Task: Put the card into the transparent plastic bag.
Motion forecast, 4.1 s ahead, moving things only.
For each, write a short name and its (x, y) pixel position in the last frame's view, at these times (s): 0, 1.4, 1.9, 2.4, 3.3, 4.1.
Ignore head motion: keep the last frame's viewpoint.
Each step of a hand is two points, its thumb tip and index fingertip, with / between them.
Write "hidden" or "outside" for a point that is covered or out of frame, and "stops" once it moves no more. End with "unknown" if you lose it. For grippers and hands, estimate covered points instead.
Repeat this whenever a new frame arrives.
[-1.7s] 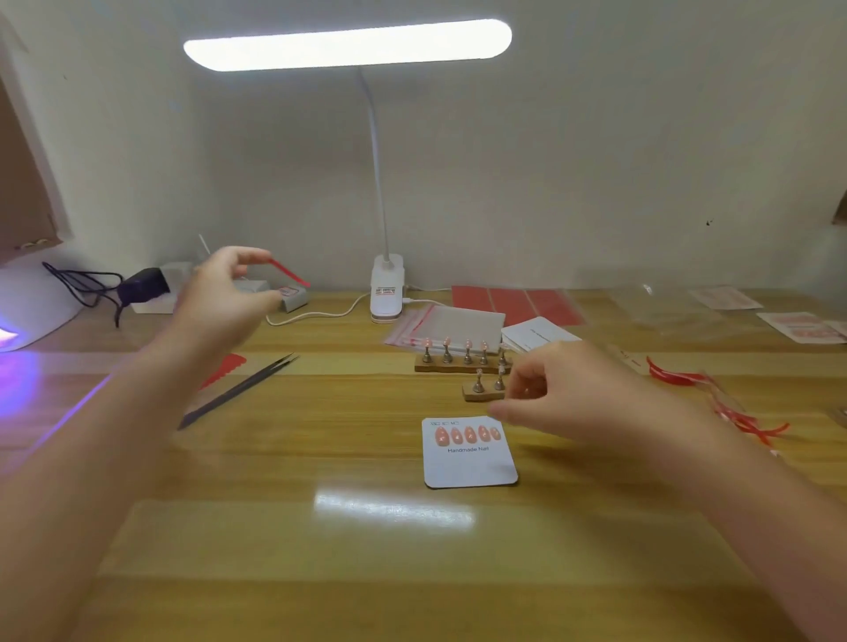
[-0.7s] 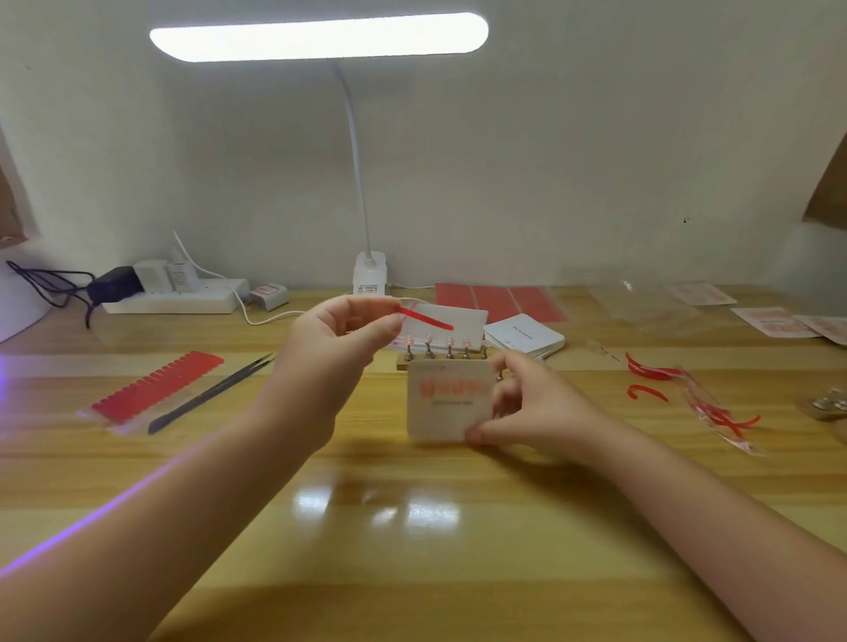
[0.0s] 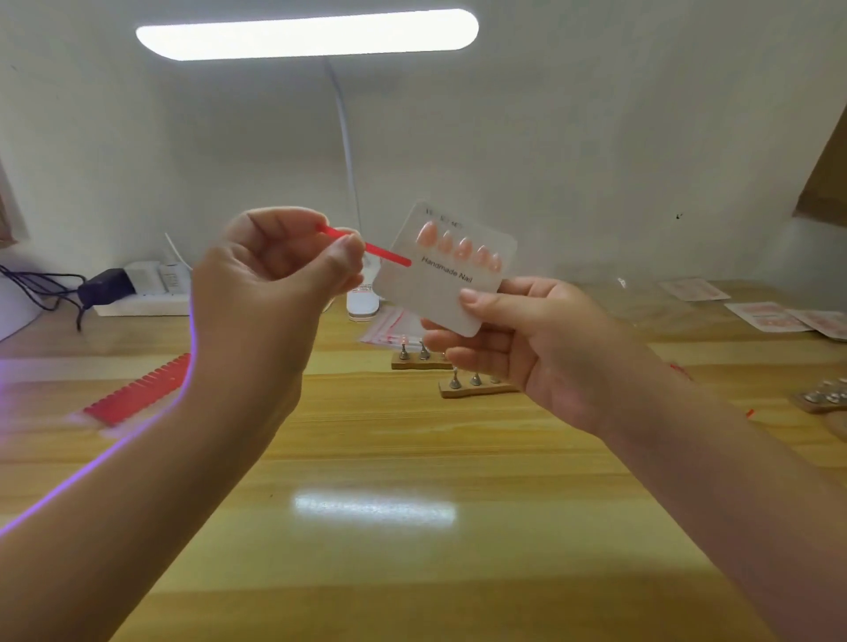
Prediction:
white nail display card: (446, 269) (439, 249) (431, 255) (432, 256) (434, 243) (421, 251)
red adhesive tape strip: (369, 248) (359, 254) (394, 280) (402, 287) (412, 278) (406, 286)
left hand: (358, 234)/(325, 219) (379, 263)/(323, 222) (426, 301)/(364, 244) (441, 314)/(378, 250) (381, 239)/(374, 239) (375, 248)/(369, 260)
right hand: (457, 301)/(437, 300) (454, 279)/(424, 286) (442, 290)/(414, 295) (434, 295)/(410, 305) (438, 295)/(419, 281) (431, 300)/(400, 272)

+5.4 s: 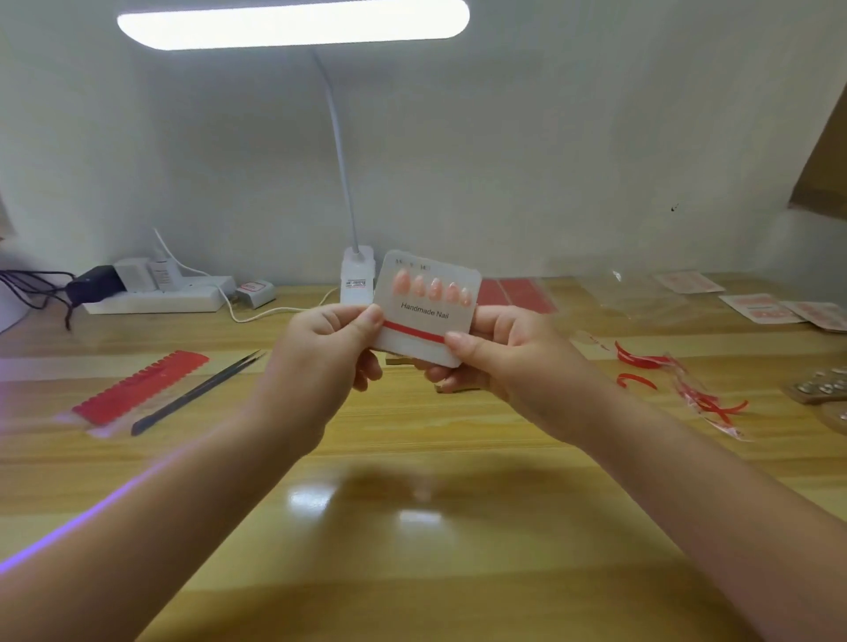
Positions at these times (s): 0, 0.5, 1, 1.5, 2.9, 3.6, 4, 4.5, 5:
white nail display card: (425, 308) (404, 348) (396, 359) (389, 365) (395, 364) (398, 358) (399, 358) (393, 368) (393, 361)
red adhesive tape strip: (414, 332) (400, 371) hidden hidden hidden (413, 381) (404, 387) (392, 395) (402, 385)
left hand: (374, 309)/(395, 315) (400, 375)/(391, 350) (416, 387)/(406, 390) (414, 392)/(402, 400) (418, 389)/(409, 388) (417, 385)/(410, 379) (420, 388)/(426, 381) (413, 395)/(410, 392) (413, 389)/(410, 375)
right hand: (446, 340)/(423, 333) (428, 392)/(425, 380) (418, 399)/(409, 384) (418, 406)/(402, 389) (421, 398)/(412, 388) (428, 392)/(419, 377) (428, 391)/(416, 379) (420, 404)/(407, 386) (424, 396)/(412, 381)

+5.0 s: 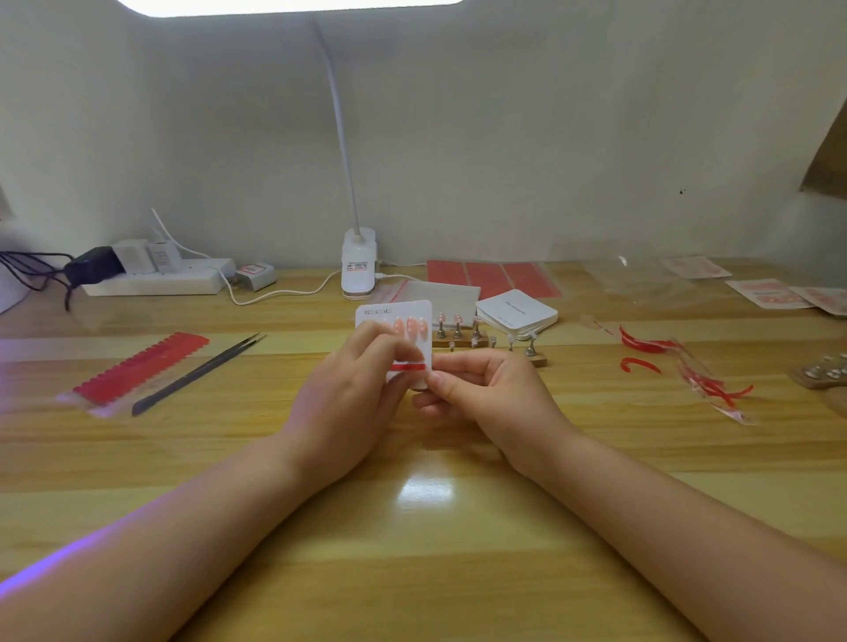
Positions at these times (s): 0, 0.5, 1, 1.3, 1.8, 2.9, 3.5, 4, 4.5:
white nail display card: (394, 343) (398, 338) (396, 340) (394, 341) (403, 339) (398, 338) (416, 311) (431, 280) (430, 279)
red adhesive tape strip: (404, 367) hidden hidden hidden hidden (389, 359) (399, 330) (400, 301) (352, 281)
left hand: (414, 370)/(412, 357) (420, 373)/(421, 363) (419, 370)/(421, 364) (403, 353)/(399, 357) (419, 366)/(431, 351) (407, 356)/(405, 350) (387, 322)/(388, 319) (376, 288)/(381, 295) (313, 267)/(324, 269)
right hand: (426, 378)/(414, 362) (429, 372)/(419, 356) (430, 373)/(417, 358) (429, 375)/(423, 360) (434, 369)/(421, 355) (433, 372)/(423, 358) (452, 344)/(448, 332) (463, 311)/(462, 305) (462, 317)/(459, 306)

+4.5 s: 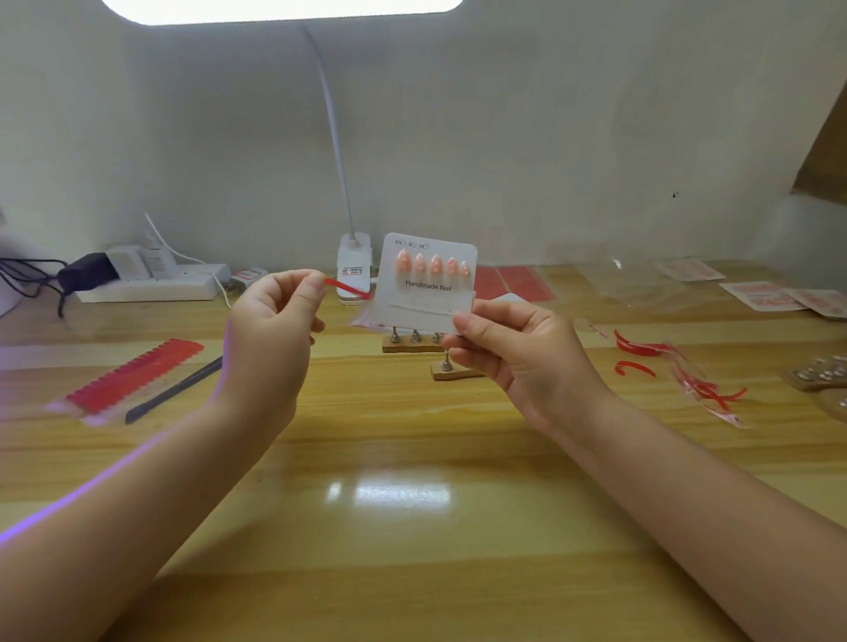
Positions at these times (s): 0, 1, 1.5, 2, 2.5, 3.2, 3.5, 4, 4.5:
white nail display card: (425, 285) (446, 324) (433, 325) (437, 322) (366, 291) (374, 319) (435, 398) (440, 423) (440, 423)
red adhesive tape strip: (347, 287) (627, 335) (615, 365) stops
wooden stand with bare metal pegs: (461, 371) (461, 371) (461, 371) (461, 371) (461, 371) (487, 368) (484, 362) (478, 366) (469, 370)
left hand: (308, 273)/(318, 275) (627, 319)/(630, 319) (624, 275)/(636, 260) (374, 318)/(356, 305) (330, 300)/(330, 290) (333, 327)/(335, 310) (386, 394)/(396, 379) (384, 352)/(370, 309) (389, 353)/(390, 308)
right hand: (456, 323)/(454, 311) (457, 376)/(461, 349) (458, 369)/(444, 358) (443, 360)/(442, 351) (489, 330)/(479, 328) (506, 368)/(516, 313) (506, 361)/(518, 308) (498, 367)/(508, 320) (490, 372)/(503, 326)

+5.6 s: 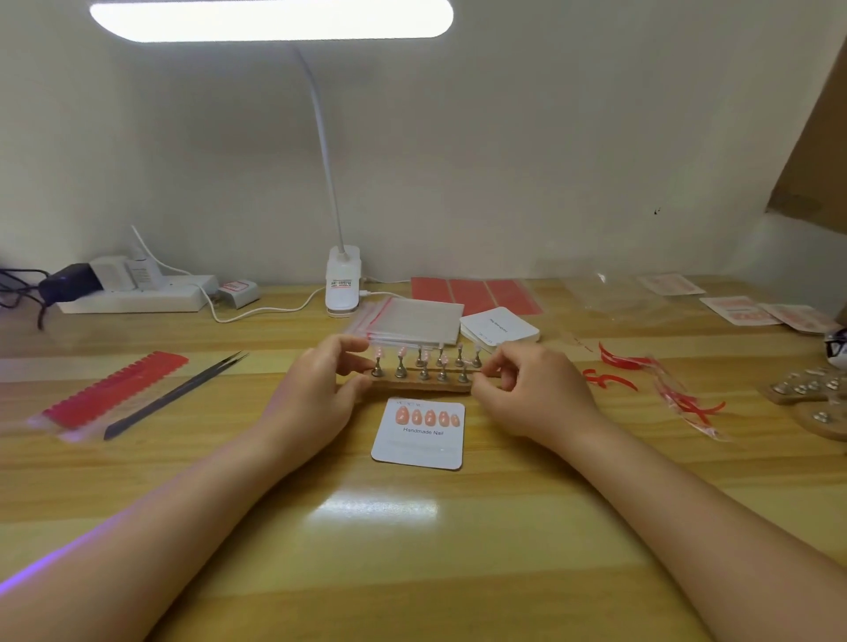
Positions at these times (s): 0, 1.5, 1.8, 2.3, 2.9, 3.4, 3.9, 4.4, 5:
white nail display card: (420, 433) (420, 433) (420, 433) (420, 433) (420, 433) (420, 433) (442, 459) (454, 443) (467, 326)
wooden stand with pink nails on pegs: (421, 383) (433, 393) (458, 388) stops
metal nail holder peg: (377, 369) (428, 381) (427, 383) (427, 378) (427, 374) (423, 387) stops
pink press-on nail: (377, 353) (427, 369) (425, 371) (423, 370) hidden hidden hidden hidden (399, 326)
left hand: (368, 375)/(370, 344) (410, 394)/(406, 350) (407, 379)/(401, 346) (424, 379)/(420, 368) (376, 358)/(390, 379) (399, 368)/(411, 385) (410, 374)/(419, 388) (390, 363)/(401, 339) (400, 332)/(399, 315)
right hand: (475, 375)/(483, 378) (431, 382)/(422, 386) (432, 385)/(426, 386) (430, 384)/(425, 383) (429, 381)/(429, 387) (417, 386)/(427, 396) (430, 484)/(441, 409) (447, 482)/(449, 385) (447, 358)/(454, 317)

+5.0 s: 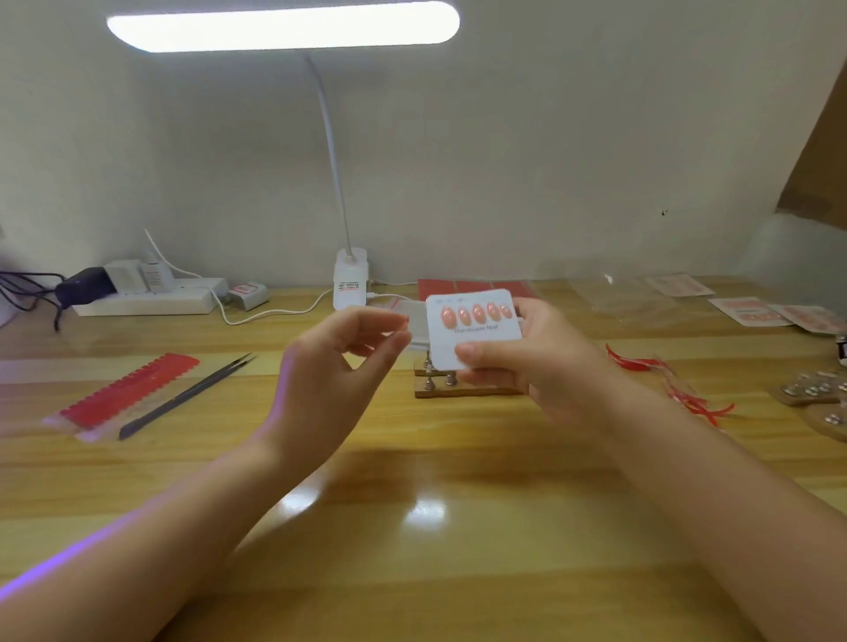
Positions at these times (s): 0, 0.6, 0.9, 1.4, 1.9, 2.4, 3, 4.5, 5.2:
white nail display card: (474, 328) (458, 279) (454, 281) (449, 279) (461, 275) (455, 271) (439, 300) (459, 453) (455, 455)
pink press-on nail: (406, 328) (402, 286) (411, 292) (416, 302) (424, 299) (420, 297) hidden hidden (429, 473)
left hand: (407, 334)/(406, 317) (395, 290)/(392, 267) (400, 296)/(397, 281) (410, 303)/(398, 293) (413, 300)/(401, 259) (428, 295)/(412, 281) (414, 325)/(414, 331) (452, 439)/(434, 431) (419, 398)/(426, 346)
right hand: (454, 360)/(460, 319) (463, 293)/(443, 270) (452, 287)/(445, 275) (449, 286)/(443, 269) (460, 282)/(453, 260) (455, 281)/(449, 255) (443, 304)/(435, 288) (466, 364)/(471, 379) (452, 364)/(456, 382)

